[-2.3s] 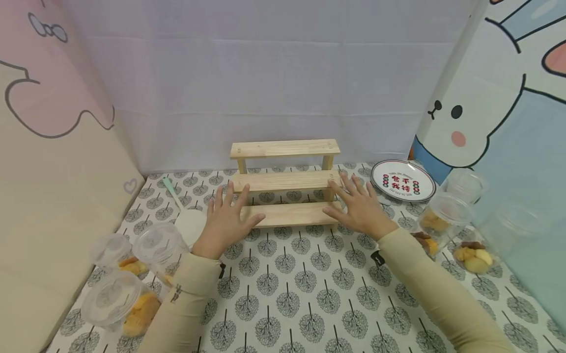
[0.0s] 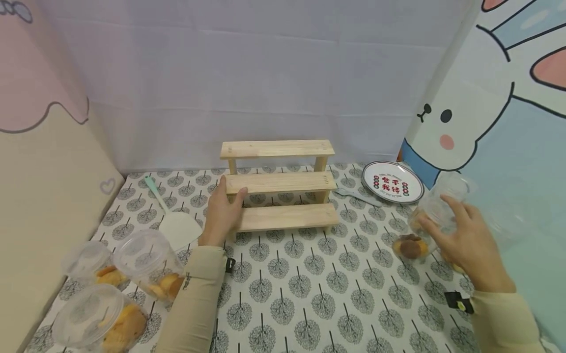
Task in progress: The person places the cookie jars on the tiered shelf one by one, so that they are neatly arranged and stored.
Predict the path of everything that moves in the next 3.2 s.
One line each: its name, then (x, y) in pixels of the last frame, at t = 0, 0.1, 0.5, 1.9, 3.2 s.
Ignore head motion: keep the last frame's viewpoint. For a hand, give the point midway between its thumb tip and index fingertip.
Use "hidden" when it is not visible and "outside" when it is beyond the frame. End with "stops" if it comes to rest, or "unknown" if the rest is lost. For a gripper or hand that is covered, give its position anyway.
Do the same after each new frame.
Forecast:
clear jar with brown and orange cookies: (424, 228) (424, 229) (424, 228) (404, 197) (294, 121)
right hand: (431, 206) (431, 206) (432, 207) (408, 172) (285, 88)

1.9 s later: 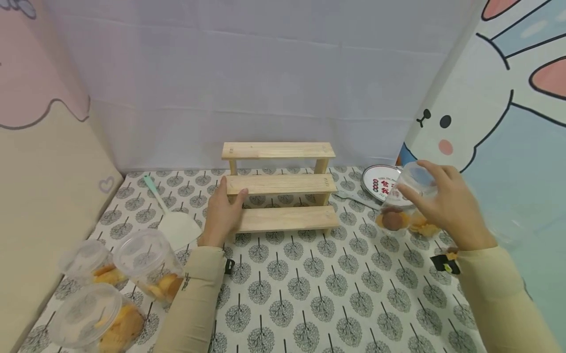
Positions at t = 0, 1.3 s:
clear jar with brown and orange cookies: (404, 199) (296, 121)
right hand: (408, 175) (288, 89)

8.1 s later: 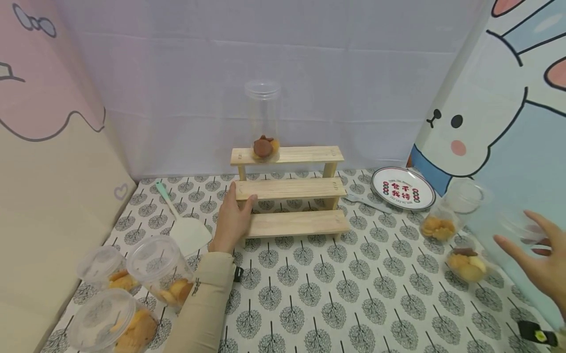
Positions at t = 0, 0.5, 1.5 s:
clear jar with mixed yellow cookies: (489, 246) (455, 213) (359, 122)
right hand: (512, 222) (469, 189) (364, 94)

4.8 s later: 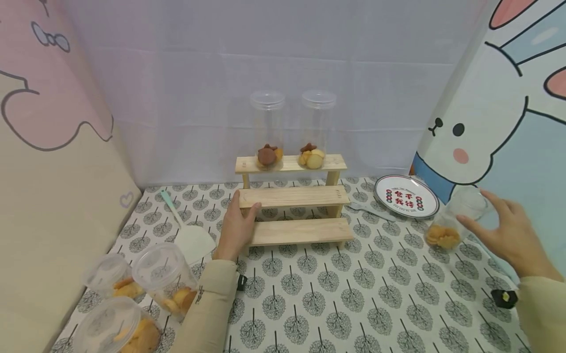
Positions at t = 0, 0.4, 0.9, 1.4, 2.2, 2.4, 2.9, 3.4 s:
clear jar with small orange cookies: (455, 220) (455, 220) (455, 220) (455, 219) (445, 210) (433, 199) (379, 176) (330, 167)
right hand: (471, 203) (468, 207) (468, 208) (468, 207) (453, 195) (442, 184) (382, 158) (335, 150)

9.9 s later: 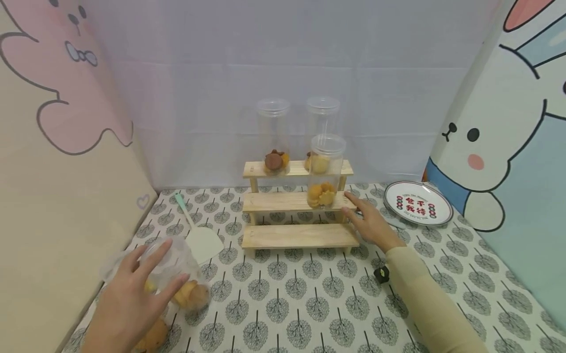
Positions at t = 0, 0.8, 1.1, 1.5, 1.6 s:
clear jar with round golden cookies: (180, 275) (231, 214) (253, 191) (270, 177) (274, 174)
left hand: (178, 259) (237, 195) (257, 171) (277, 155) (279, 154)

